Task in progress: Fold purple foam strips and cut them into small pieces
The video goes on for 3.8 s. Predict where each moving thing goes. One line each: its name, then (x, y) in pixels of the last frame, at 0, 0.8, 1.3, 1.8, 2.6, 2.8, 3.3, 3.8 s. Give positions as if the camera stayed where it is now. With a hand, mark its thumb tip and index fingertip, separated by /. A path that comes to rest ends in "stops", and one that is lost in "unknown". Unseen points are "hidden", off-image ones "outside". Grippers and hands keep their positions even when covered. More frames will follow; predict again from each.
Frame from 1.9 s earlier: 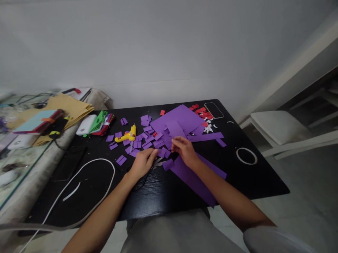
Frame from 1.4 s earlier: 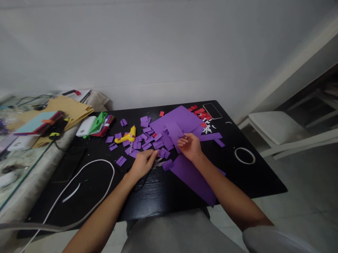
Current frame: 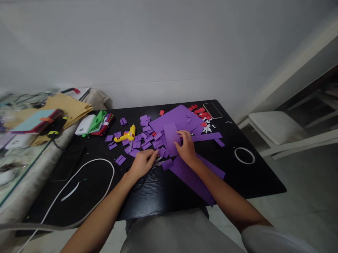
wide purple foam strip: (172, 139) (172, 137) (173, 132) (156, 156) (147, 163) (150, 170) (151, 175) (150, 179)
right hand: (177, 142)/(176, 133) (178, 142)/(175, 136) (179, 137)/(177, 132) (162, 157)/(161, 150) (161, 153)/(160, 153) (163, 149)/(161, 149) (161, 152)/(163, 152) (160, 154)/(161, 150)

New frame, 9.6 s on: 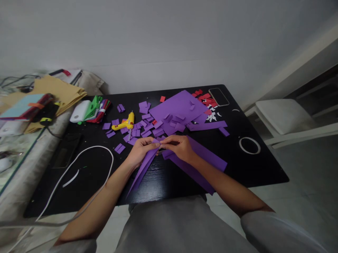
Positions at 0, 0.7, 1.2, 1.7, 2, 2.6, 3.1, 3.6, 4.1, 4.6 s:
wide purple foam strip: (144, 168) (143, 167) (143, 168) (142, 168) (143, 168) (149, 163) (150, 163) (153, 162) (156, 128) (167, 166)
left hand: (161, 144)/(160, 146) (161, 145)/(160, 146) (161, 145)/(160, 148) (159, 143)/(159, 146) (161, 145)/(160, 147) (158, 141)/(159, 145) (159, 141)/(157, 145) (162, 146)/(159, 149) (142, 130)/(140, 132) (164, 150)/(160, 150)
right hand: (160, 146)/(161, 143) (160, 146)/(161, 144) (160, 147)/(160, 144) (160, 147)/(160, 143) (160, 144)/(162, 147) (161, 144)/(163, 146) (163, 143)/(165, 144) (163, 140)/(165, 143) (178, 126)/(180, 128) (162, 144)/(162, 138)

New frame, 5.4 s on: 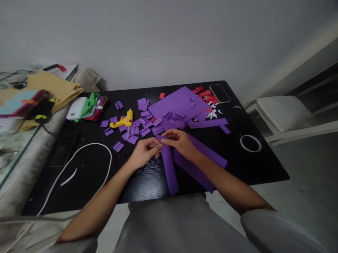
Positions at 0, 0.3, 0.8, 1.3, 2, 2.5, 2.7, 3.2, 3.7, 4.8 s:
left hand: (164, 145)/(160, 149) (164, 146)/(161, 149) (160, 145)/(161, 140) (160, 145)/(161, 142) stops

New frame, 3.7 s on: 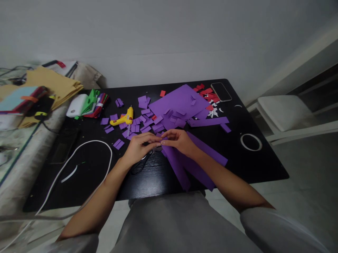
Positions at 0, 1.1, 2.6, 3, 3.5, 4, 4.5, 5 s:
wide purple foam strip: (175, 164) (176, 164) (175, 163) (173, 163) (172, 160) (171, 158) (172, 159) (168, 152)
left hand: (160, 144)/(162, 141) (160, 144)/(162, 141) (160, 141)/(158, 145) (158, 140)/(156, 144) (156, 139)/(155, 143) (154, 137)/(154, 141) (159, 138)/(158, 140) (152, 130)/(151, 135)
right hand: (161, 143)/(161, 138) (161, 143)/(161, 138) (160, 144)/(161, 138) (162, 138)/(163, 140) (161, 137)/(162, 143) (161, 138)/(162, 144) (158, 143)/(159, 146) (158, 144)/(158, 146)

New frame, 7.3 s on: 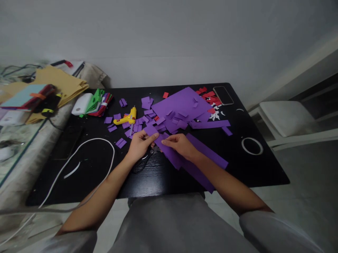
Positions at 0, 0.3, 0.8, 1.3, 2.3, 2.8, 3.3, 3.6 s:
wide purple foam strip: (164, 147) (165, 147) (159, 143) (152, 137) (147, 133) (165, 151) stops
left hand: (160, 135)/(155, 140) (162, 136)/(158, 142) (159, 135)/(156, 144) (151, 130)/(150, 137) (135, 120)/(133, 120) (159, 135)/(158, 137) (154, 131)/(154, 132) (155, 131)/(154, 133)

